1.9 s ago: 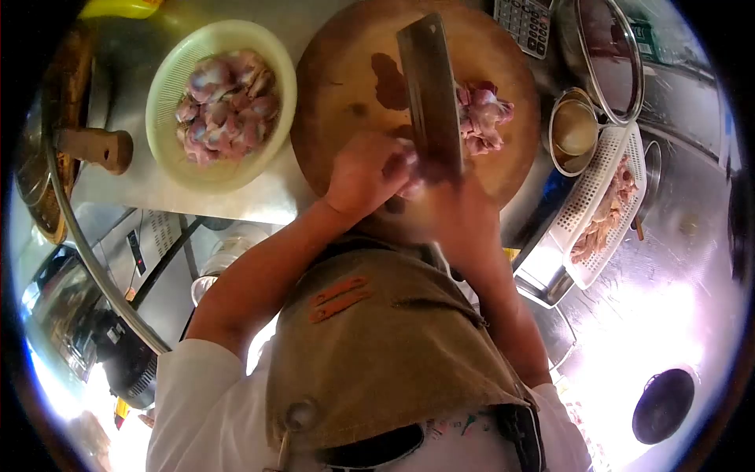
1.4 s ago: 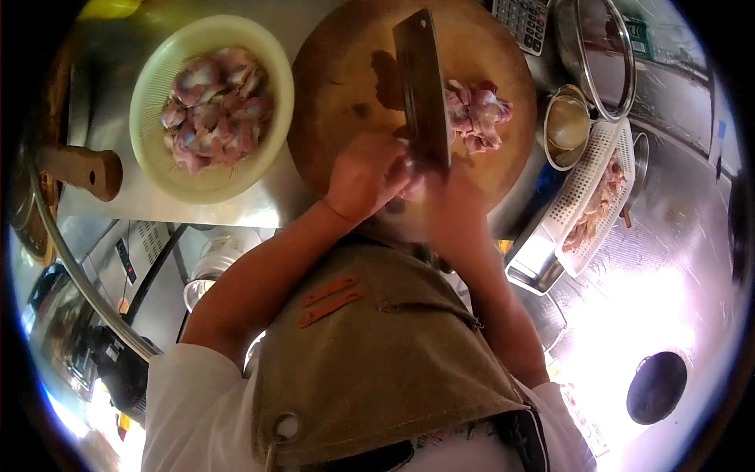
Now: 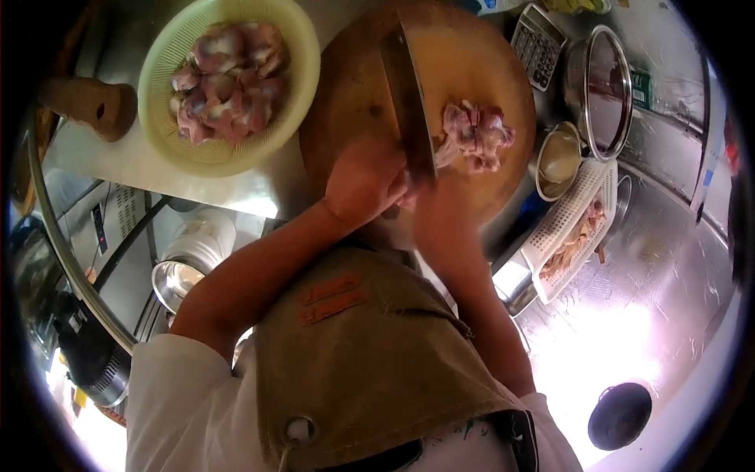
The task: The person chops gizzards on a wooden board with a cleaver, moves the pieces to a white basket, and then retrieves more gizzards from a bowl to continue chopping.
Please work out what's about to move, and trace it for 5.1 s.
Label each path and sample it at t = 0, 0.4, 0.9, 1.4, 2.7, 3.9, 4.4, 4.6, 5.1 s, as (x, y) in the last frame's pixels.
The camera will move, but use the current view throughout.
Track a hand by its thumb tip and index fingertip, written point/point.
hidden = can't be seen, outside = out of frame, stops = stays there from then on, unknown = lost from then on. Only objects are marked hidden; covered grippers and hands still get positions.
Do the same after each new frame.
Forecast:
steel cleaver: (409, 106) (415, 102) (580, 170) (571, 194) (543, 192) (422, 131) (409, 111) (424, 111) (409, 125)
raw pink gizzard: (406, 189) (406, 193) (417, 182) (467, 106) (460, 104) stops
raw pink gizzard: hidden hidden hidden hidden (351, 155) (412, 196) stops
left hand: (399, 178)/(401, 160) (397, 205)/(398, 196) (415, 182)/(410, 170) (464, 110)/(460, 99) (360, 145)/(355, 124) (404, 188)/(407, 174) (403, 196)/(407, 183) (399, 203)/(410, 196) (400, 192)/(401, 178)
right hand: (419, 189)/(432, 185) (424, 180)/(435, 181) (547, 230)/(540, 236) (544, 242)/(537, 246) (518, 250)/(513, 248) (435, 218)/(445, 216) (414, 193)/(429, 189) (432, 184)/(441, 181) (429, 216)/(436, 212)

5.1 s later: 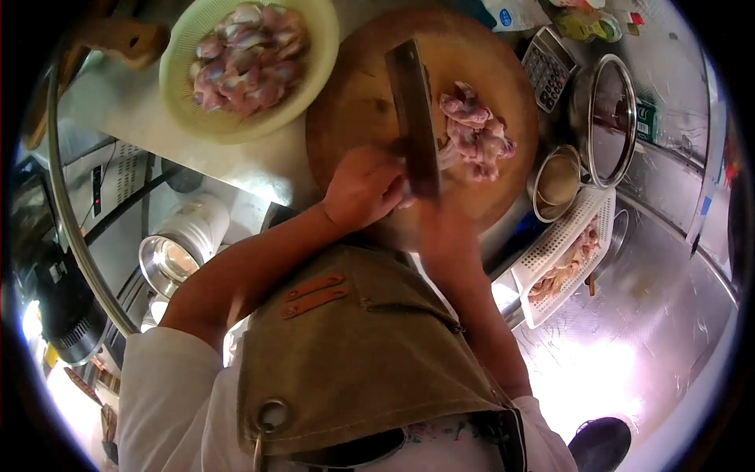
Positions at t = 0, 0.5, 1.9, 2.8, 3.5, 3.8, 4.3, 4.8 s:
steel cleaver: (414, 120) (412, 116) (503, 170) (428, 117) (411, 102) (454, 104) (403, 118) (392, 106)
left hand: (397, 186)/(400, 171) (397, 187)/(398, 173) (405, 218)/(379, 210) (393, 176)/(400, 166) (389, 184)/(396, 173) (378, 188)/(384, 175) (386, 182)/(387, 168) (383, 182)/(382, 176)
right hand: (423, 210)/(431, 209) (413, 197)/(428, 193) (484, 245)/(482, 245) (427, 207)/(439, 206) (406, 188)/(422, 189) (437, 179)/(447, 180) (412, 211)/(423, 211) (401, 194)/(415, 192)

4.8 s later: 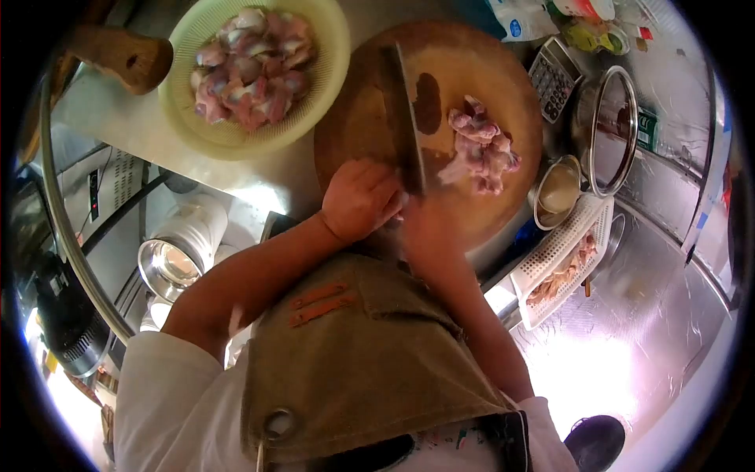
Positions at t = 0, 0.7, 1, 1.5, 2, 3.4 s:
steel cleaver: (402, 120) (576, 188) (560, 221) (546, 211) (545, 210) (469, 182)
raw pink gizzard: (400, 208) (453, 212) hidden hidden hidden hidden
left hand: (392, 198)/(392, 192) (461, 227)/(447, 207) (449, 139)/(445, 103) (259, 98)/(265, 71) (279, 58)/(281, 55) (387, 215)/(386, 202)
right hand: (410, 211)/(423, 207) (535, 249)/(525, 255) (526, 267)/(519, 275) (513, 267)/(505, 265) (512, 266)/(506, 261) (415, 271)/(431, 225)

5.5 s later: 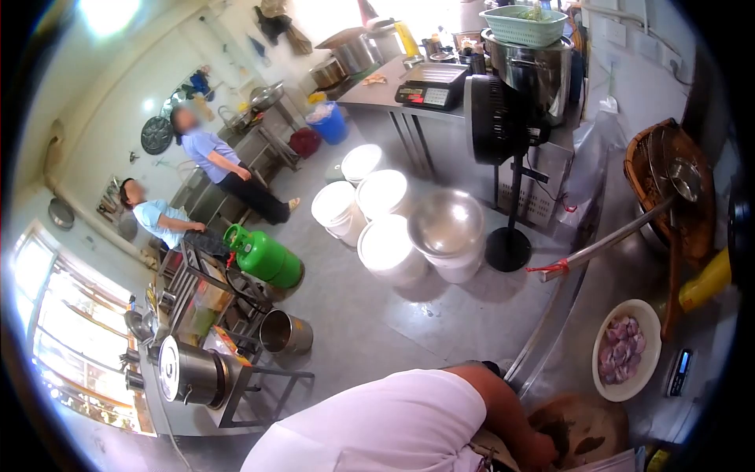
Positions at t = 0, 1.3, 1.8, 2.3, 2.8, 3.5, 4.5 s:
steel cleaver: hidden (592, 458) (595, 446) (592, 438) (601, 454) (586, 436) outside

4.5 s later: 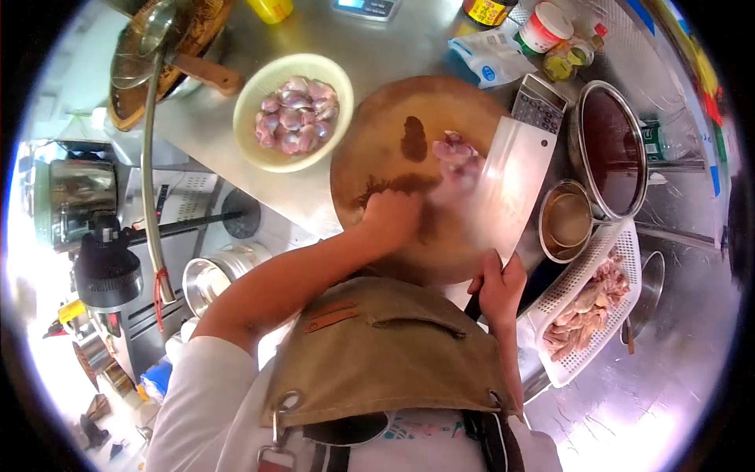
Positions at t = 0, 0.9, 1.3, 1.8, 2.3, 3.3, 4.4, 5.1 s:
steel cleaver: (511, 189) (400, 151) (398, 155) (403, 151) (397, 159) (395, 151) (394, 148) (494, 129)
right hand: (490, 250)/(487, 259) (426, 214)/(438, 213) (420, 211)/(432, 213) (418, 207)/(429, 203) (422, 221)/(433, 218) (413, 207)/(426, 206) (419, 206)/(426, 205) (485, 205)/(488, 209)

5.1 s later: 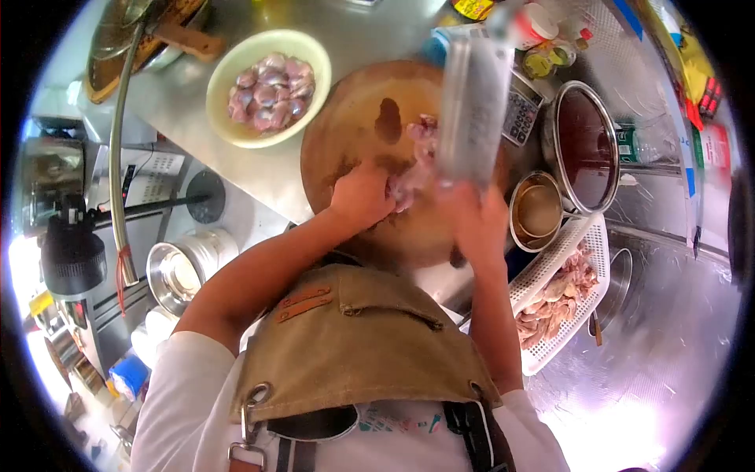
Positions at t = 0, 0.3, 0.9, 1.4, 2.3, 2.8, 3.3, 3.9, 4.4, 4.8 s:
steel cleaver: (474, 112) (537, 190) (507, 175) (505, 180) (459, 188) (429, 147) (380, 141) (381, 140) (419, 112) (367, 150)
raw pink gizzard: (401, 192) (444, 162) hidden hidden hidden hidden hidden hidden hidden hidden
raw pink gizzard: hidden hidden hidden (289, 68) (393, 189) (388, 203) (379, 197) stops
left hand: (389, 193)/(383, 185) (465, 183)/(454, 170) (323, 69)/(316, 70) (301, 71)/(303, 72) (394, 226)/(400, 211) (390, 194)/(374, 181) (372, 191)/(374, 180) (372, 200)/(373, 188) (362, 202)/(364, 188) (367, 201)/(364, 188)
right hand: (461, 186)/(463, 191) (508, 243)/(501, 253) (484, 240)/(479, 250) (481, 245)/(475, 249) (450, 256)/(450, 261) (428, 215)/(434, 218) (393, 200)/(405, 207) (383, 200)/(396, 204) (401, 183)/(413, 188) (382, 210)/(392, 212)

